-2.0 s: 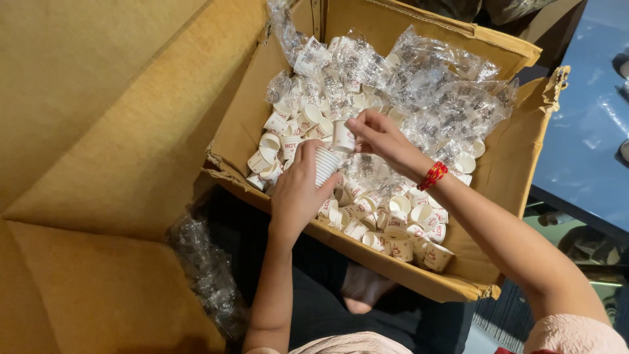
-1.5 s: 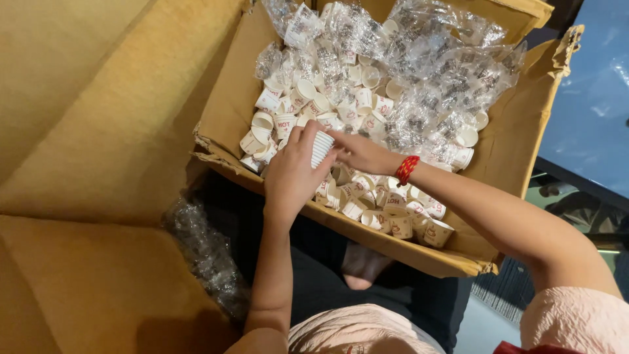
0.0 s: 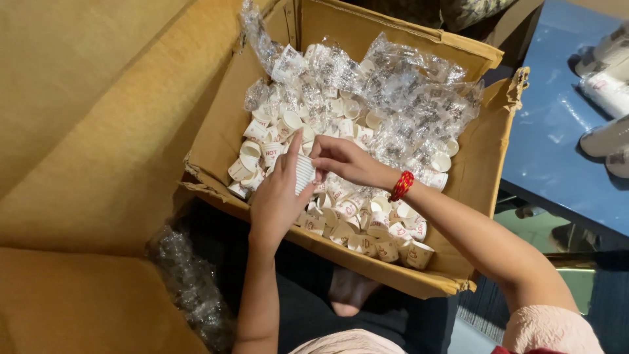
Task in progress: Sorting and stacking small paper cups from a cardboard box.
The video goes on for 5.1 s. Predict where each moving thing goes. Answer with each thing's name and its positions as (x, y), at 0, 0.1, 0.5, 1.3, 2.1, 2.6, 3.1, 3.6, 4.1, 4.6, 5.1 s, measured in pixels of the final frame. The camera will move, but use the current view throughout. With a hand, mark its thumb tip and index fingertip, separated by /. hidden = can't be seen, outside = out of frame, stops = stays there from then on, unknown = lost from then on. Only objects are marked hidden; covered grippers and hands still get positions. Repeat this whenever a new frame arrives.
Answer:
stack of white paper cups: (302, 175) (301, 171) (302, 170) (301, 170) (298, 175) (304, 179) (301, 186) (354, 205) (346, 198) (341, 191) (341, 191)
small white paper cup: hidden hidden hidden hidden (349, 156) (508, 248) (419, 260) (397, 187) (376, 172) hidden hidden
left hand: (316, 184)/(295, 136) (313, 182)/(299, 141) (311, 184)/(301, 151) (306, 183)/(302, 147) (304, 186)/(302, 149) (310, 190)/(304, 152) (308, 198)/(304, 160) (357, 222)/(375, 167) (362, 213)/(357, 150) (352, 203)/(348, 158) (343, 208)/(341, 164)
right hand: (317, 155)/(317, 157) (316, 151)/(310, 157) (326, 211)/(320, 206) (321, 183)/(319, 179) (356, 166)/(357, 160) (505, 253)/(500, 244) (431, 270)/(432, 265) (418, 204)/(413, 197) (390, 182)/(394, 176) (396, 224)/(375, 213) (374, 186)/(378, 186)

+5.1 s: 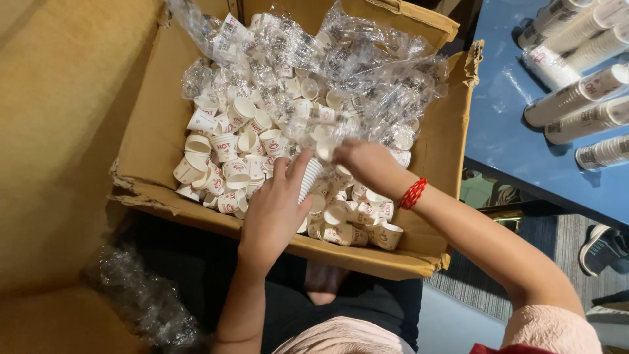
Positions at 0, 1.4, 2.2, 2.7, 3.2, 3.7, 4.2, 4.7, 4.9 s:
stack of white paper cups: (308, 180) (311, 174) (309, 174) (309, 170) (302, 169) (297, 168) (305, 172) (305, 166) (306, 165)
small white paper cup: hidden (328, 124) (316, 138) (328, 135) hidden hidden hidden hidden hidden
small white paper cup: hidden hidden hidden hidden hidden (314, 106) (316, 136) hidden hidden
left hand: (311, 198)/(304, 151) (313, 196)/(309, 146) (316, 191)/(310, 143) (318, 184)/(305, 134) (314, 183)/(298, 135) (310, 180)/(295, 130) (311, 189)/(304, 136) (314, 181)/(301, 128) (313, 180)/(302, 127)
right hand: (339, 169)/(342, 168) (325, 114)/(320, 107) (322, 111)/(304, 106) (319, 137)/(308, 135) (328, 107)/(327, 124) (328, 115)/(323, 107) (323, 126)/(319, 122) (339, 221)/(326, 195) (330, 184)/(334, 180)

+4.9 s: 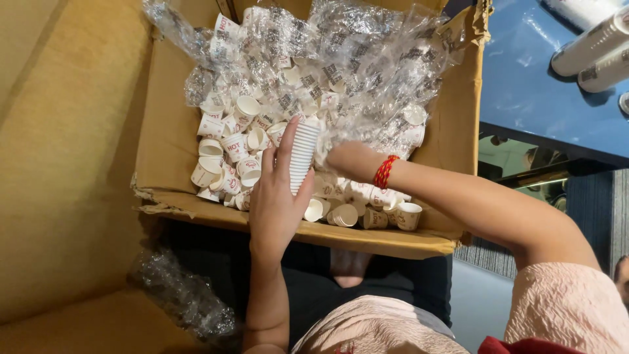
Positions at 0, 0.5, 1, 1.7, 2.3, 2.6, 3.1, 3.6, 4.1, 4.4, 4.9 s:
stack of white paper cups: (302, 157) (306, 161) (325, 148) (398, 170) (359, 170) (355, 168) (365, 172) (359, 167) (352, 165) stops
left hand: (312, 172)/(292, 119) (314, 176)/(296, 123) (342, 160)/(305, 114) (394, 186)/(371, 142) (347, 177)/(337, 135) (339, 176)/(331, 135) (350, 184)/(342, 138) (350, 180)/(335, 132) (341, 173)/(328, 133) stops
right hand: (338, 171)/(342, 166) (330, 94)/(330, 107) (341, 122)/(325, 103) (406, 195)/(424, 146) (360, 202)/(389, 152) (359, 194)/(384, 145) (365, 200)/(395, 157) (364, 198)/(388, 150) (358, 195)/(379, 148) (357, 195)/(377, 153) (356, 197)/(375, 156)

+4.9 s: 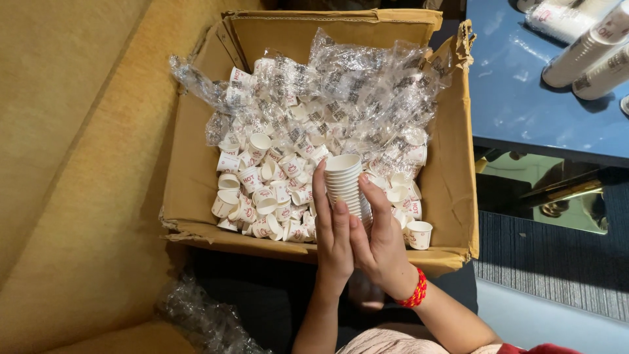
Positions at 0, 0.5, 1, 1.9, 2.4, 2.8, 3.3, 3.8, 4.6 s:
stack of white paper cups: (344, 190) (344, 191) (343, 190) (345, 194) (346, 195) (347, 198) (346, 199) (345, 201) (348, 212)
right hand: (353, 219)/(365, 180) (352, 220)/(366, 183) (351, 220)/(367, 187) (350, 221)/(368, 191) (351, 223)/(370, 197) (352, 223)/(370, 202) (353, 224)/(371, 206) (360, 224)/(370, 209) (378, 213)/(373, 210)

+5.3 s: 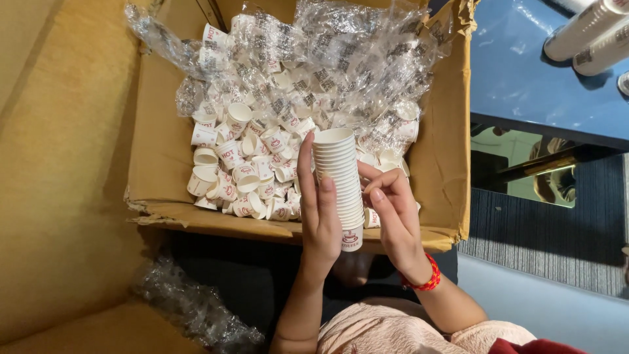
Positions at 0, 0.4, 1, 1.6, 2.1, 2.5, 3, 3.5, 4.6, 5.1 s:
stack of white paper cups: (340, 185) (338, 185) (339, 186) (338, 187) (336, 187) (333, 187) (329, 185) (325, 180) (240, 213) (394, 228)
left hand: (321, 176)/(310, 138) (321, 176)/(310, 137) (322, 178)/(311, 138) (321, 180)/(308, 139) (320, 180)/(307, 139) (317, 180)/(303, 140) (313, 177)/(300, 139) (311, 176)/(295, 141) (220, 232)/(173, 223) (382, 255)/(354, 207)
right hand: (376, 191)/(370, 191) (373, 195)/(368, 194) (373, 199)/(368, 200) (370, 207)/(365, 208) (367, 210)/(363, 212) (364, 212)/(359, 215) (362, 221)/(358, 211) (343, 240)/(356, 213) (340, 236)/(354, 204) (407, 270)/(436, 218)

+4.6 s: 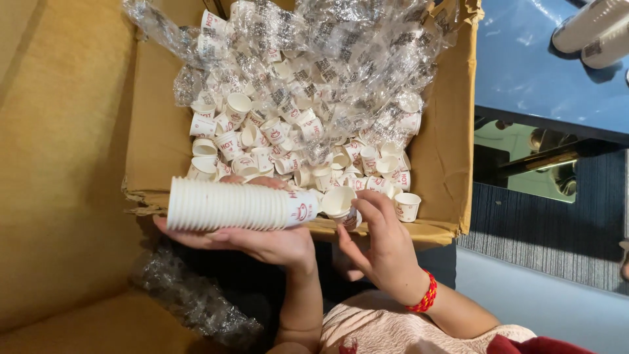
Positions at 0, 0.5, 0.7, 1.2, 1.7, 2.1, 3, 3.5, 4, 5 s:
stack of white paper cups: (239, 206) (397, 224) (444, 227) (450, 214) (443, 209) (469, 142) (362, 9) (360, 12) (312, 32) (295, 56)
clear plastic sleeve: (339, 123) (339, 123) (339, 123) (339, 123) (335, 119) (353, 101) (337, 95) (321, 94) (297, 80) (298, 72)
left hand: (218, 226)/(169, 216) (384, 251)/(356, 202) (429, 261)/(413, 205) (444, 236)/(424, 174) (297, 142)/(324, 111) (338, 96)/(329, 94) (320, 72)/(322, 72) (303, 40)/(305, 46) (274, 16)/(277, 23) (278, 27)/(281, 32)
right hand: (341, 230)/(356, 199) (409, 267)/(440, 215) (442, 265)/(480, 220) (439, 227)/(487, 181) (435, 208)/(463, 154) (463, 146)/(509, 63) outside (353, 19)/outside (311, 60)/(329, 22) (306, 79)/(309, 57)

